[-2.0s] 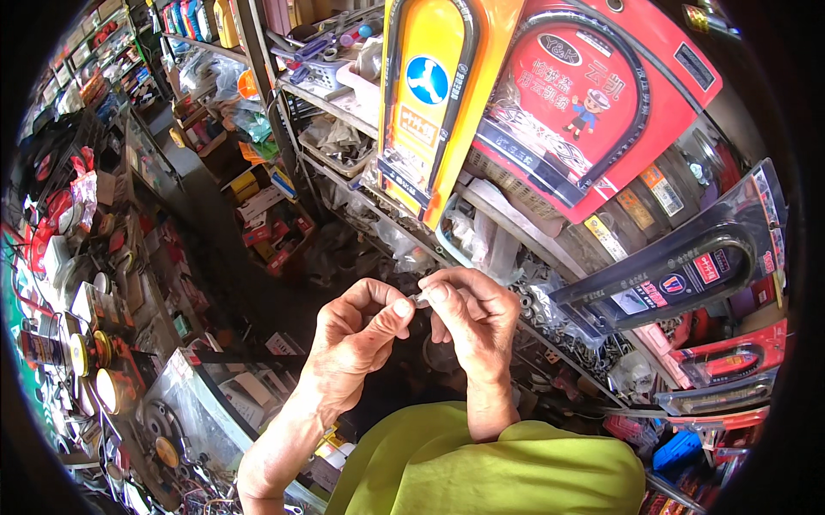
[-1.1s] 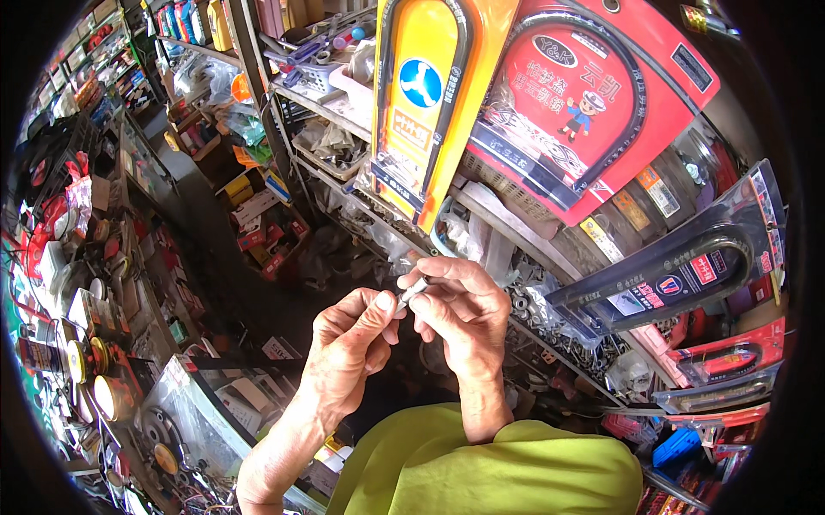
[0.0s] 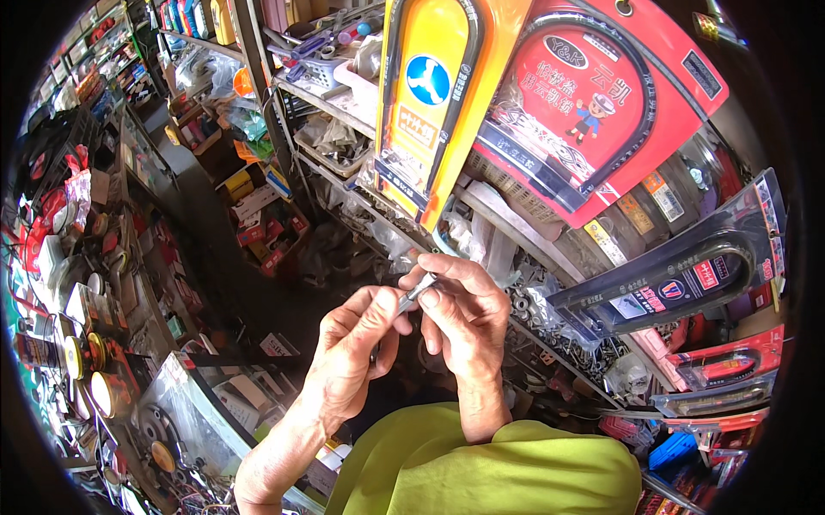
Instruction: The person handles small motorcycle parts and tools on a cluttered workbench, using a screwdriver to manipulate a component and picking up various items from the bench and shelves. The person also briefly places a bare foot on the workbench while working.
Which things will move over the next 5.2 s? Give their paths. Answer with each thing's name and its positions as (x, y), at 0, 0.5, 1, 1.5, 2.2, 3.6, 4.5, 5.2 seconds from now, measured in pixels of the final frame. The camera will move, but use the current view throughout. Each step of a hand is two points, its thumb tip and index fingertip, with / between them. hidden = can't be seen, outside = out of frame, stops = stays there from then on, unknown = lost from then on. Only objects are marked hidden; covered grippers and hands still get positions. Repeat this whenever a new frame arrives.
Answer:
left hand: (388, 293)/(408, 311) (392, 290)/(405, 306) (380, 285)/(400, 306) (374, 282)/(396, 296) (369, 283)/(401, 316) (370, 286)/(404, 322) (392, 276)/(407, 299) (374, 261)/(380, 261)
right hand: (424, 295)/(424, 254) (431, 295)/(428, 259) (428, 293)/(426, 262) (424, 290)/(424, 260) (425, 292)/(422, 263) (429, 298)/(428, 270) (406, 287)/(403, 278) unknown

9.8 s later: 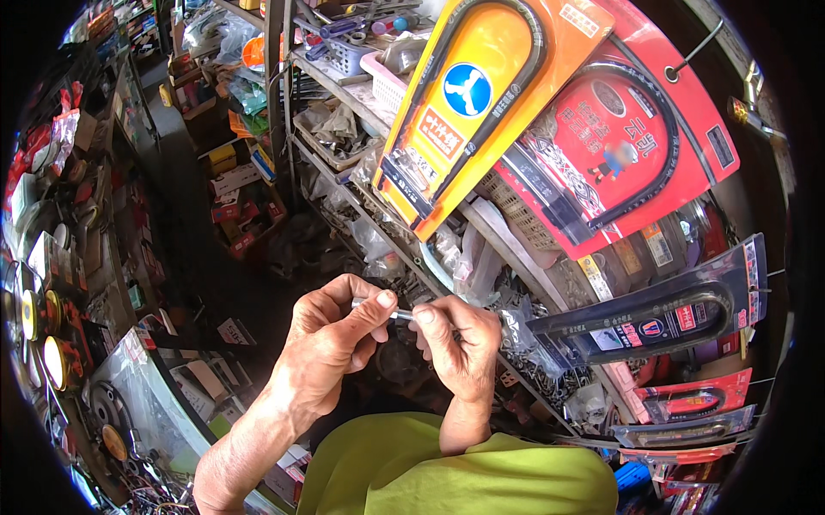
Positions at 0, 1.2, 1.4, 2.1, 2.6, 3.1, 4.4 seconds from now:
right hand: (411, 312)/(415, 313) (402, 313)/(407, 307) (404, 308)/(407, 309) (401, 308)/(404, 307) (404, 307)/(408, 314) (417, 299)/(411, 311) (408, 297)/(412, 297)

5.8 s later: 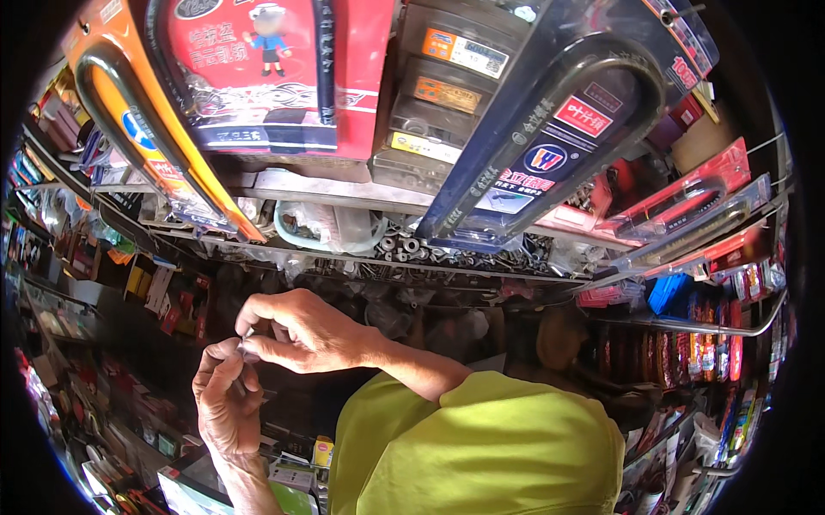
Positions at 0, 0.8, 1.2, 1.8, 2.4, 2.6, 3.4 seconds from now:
left hand: (233, 355)/(232, 349) (300, 373)/(296, 365) (304, 376)/(299, 372) (295, 369)/(298, 363) (239, 357)/(255, 365) (231, 351)/(239, 367) (130, 482)/(124, 469)
right hand: (243, 346)/(256, 337) (302, 353)/(325, 365) (307, 368)/(322, 366) (291, 361)/(319, 366) (250, 360)/(279, 361) (246, 378)/(260, 366) (369, 363)/(377, 352)

